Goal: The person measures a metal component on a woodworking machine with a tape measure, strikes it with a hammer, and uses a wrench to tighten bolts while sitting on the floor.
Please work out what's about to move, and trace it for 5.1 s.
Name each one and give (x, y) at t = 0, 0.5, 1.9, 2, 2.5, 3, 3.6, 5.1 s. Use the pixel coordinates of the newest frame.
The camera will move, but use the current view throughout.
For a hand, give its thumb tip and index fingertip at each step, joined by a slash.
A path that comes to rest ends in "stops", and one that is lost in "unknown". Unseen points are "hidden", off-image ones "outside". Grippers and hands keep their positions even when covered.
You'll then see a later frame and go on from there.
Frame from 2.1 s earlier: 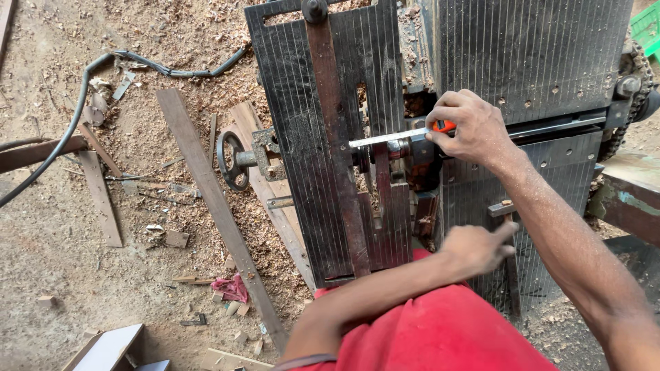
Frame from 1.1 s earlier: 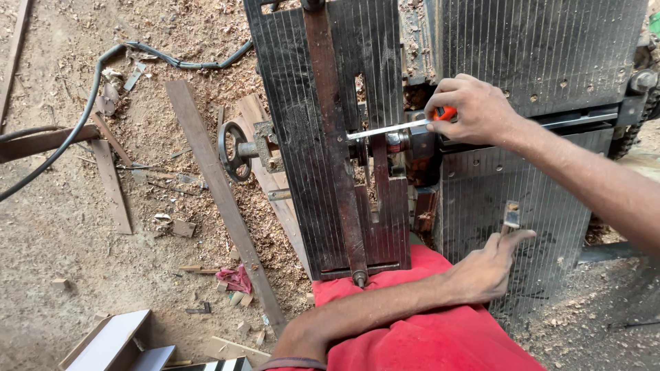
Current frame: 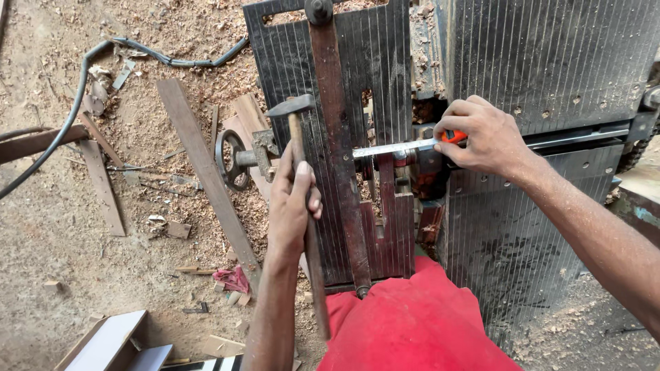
wooden-handled hammer: (305, 196) (304, 185) (292, 145) (293, 144) (302, 144) stops
left hand: (306, 165)/(293, 135) (300, 185)/(300, 159) (288, 149)/(281, 124) (289, 149)/(281, 124) (299, 150)/(290, 124) (300, 152)/(292, 125) stops

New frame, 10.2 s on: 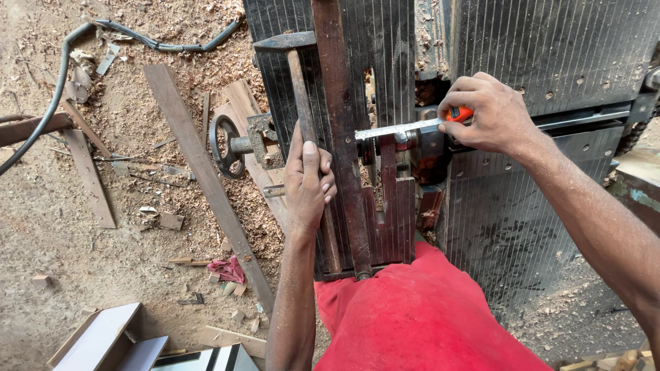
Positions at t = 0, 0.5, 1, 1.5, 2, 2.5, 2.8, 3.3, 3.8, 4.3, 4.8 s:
orange tape measure: (459, 113) (460, 113) (464, 150) (457, 190) (458, 187) (459, 189) (474, 203) (526, 242) (561, 240) stops
wooden-handled hammer: (309, 137) (309, 138) (303, 136) (300, 140) (300, 210) (305, 217) (301, 223) (446, 171) (485, 227) (524, 293) (524, 293)
left hand: (309, 146)/(299, 118) (309, 145)/(299, 117) (302, 141)/(295, 111) (300, 152)/(292, 122) (299, 219)/(292, 189) (303, 227)/(295, 197) (305, 234)/(298, 203) (454, 193)/(447, 167) (484, 235)/(486, 225) (540, 279)/(543, 268) outside
right hand: (442, 127)/(448, 117) (443, 127)/(449, 117) (444, 152)/(449, 145) (441, 176)/(445, 172) (442, 169)/(447, 168) (443, 169)/(448, 168) (455, 189)/(462, 175) (505, 222)/(527, 203) (476, 272)/(479, 266) outside unknown

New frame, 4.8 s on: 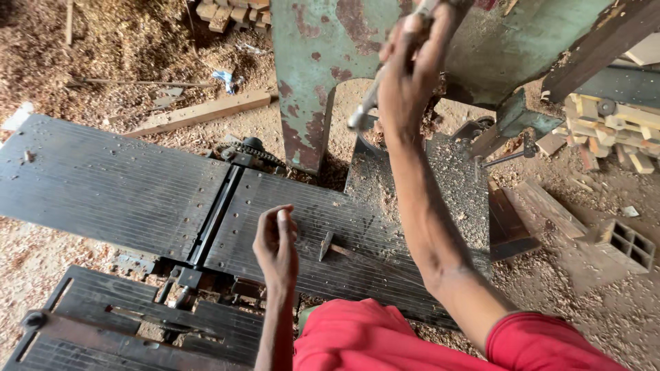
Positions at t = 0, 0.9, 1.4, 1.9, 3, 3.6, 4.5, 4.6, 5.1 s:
long steel ring wrench: (397, 60) (232, 267) (117, 189) (68, 182) (142, 270) (76, 331) (106, 319) (97, 328) (88, 332)
left hand: (282, 215)/(290, 208) (124, 278)/(139, 248) (58, 241)/(75, 245) (70, 245)/(80, 256) (85, 232)/(92, 245) (106, 236)/(114, 247) (55, 244)/(99, 237) (49, 246)/(90, 232) (69, 241)/(88, 266)
right hand: (408, 27)/(412, 4) (214, 267)/(206, 273) (84, 228)/(109, 219) (58, 221)/(80, 202) (140, 295)/(148, 302) outside outside outside outside

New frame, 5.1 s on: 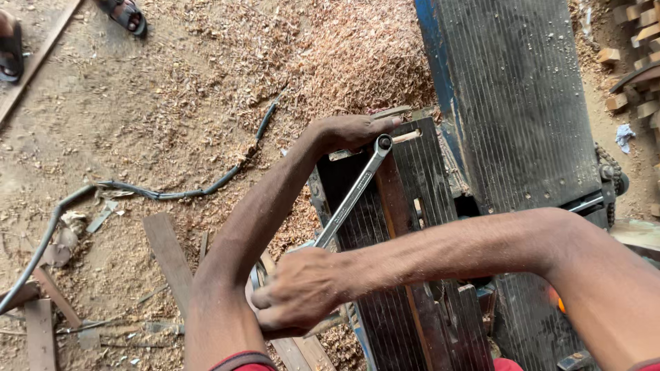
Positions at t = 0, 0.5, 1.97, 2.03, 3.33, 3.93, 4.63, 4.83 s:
long steel ring wrench: (337, 220) (328, 217) (509, 199) (521, 198) (511, 323) (509, 339) outside outside
left hand: (396, 122)/(373, 152) (393, 124)/(382, 158) (446, 324)/(397, 267) outside/(426, 313) (404, 339)/(400, 318) (403, 340)/(414, 329) (406, 356)/(426, 365) (410, 367)/(430, 366)
right hand: (266, 341)/(273, 315) (246, 320)/(245, 300) unknown

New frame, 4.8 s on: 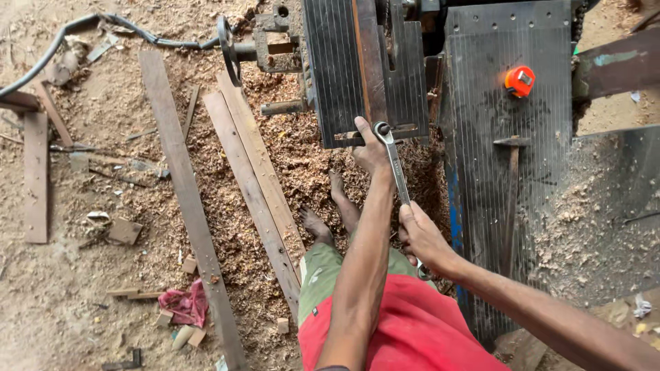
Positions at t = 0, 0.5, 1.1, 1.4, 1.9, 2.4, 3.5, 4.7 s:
long steel ring wrench: (403, 196) (391, 195) (387, 211) (341, 205) (337, 200) (302, 163) (303, 105) (515, 138)
left hand: (357, 120)/(380, 135) (352, 107)/(374, 134) (370, 119)/(389, 130) (362, 121)/(380, 129) (351, 120)/(372, 127) (335, 123)/(358, 128) (330, 134)/(350, 131) (326, 155)/(334, 162)
right hand: (403, 208)/(403, 224) (388, 213)/(388, 219) (351, 312)/(379, 298) (268, 282)/(295, 276) (282, 284)/(299, 262) (212, 195)/(236, 197) (193, 60)/(191, 59) (501, 138)/(519, 136)

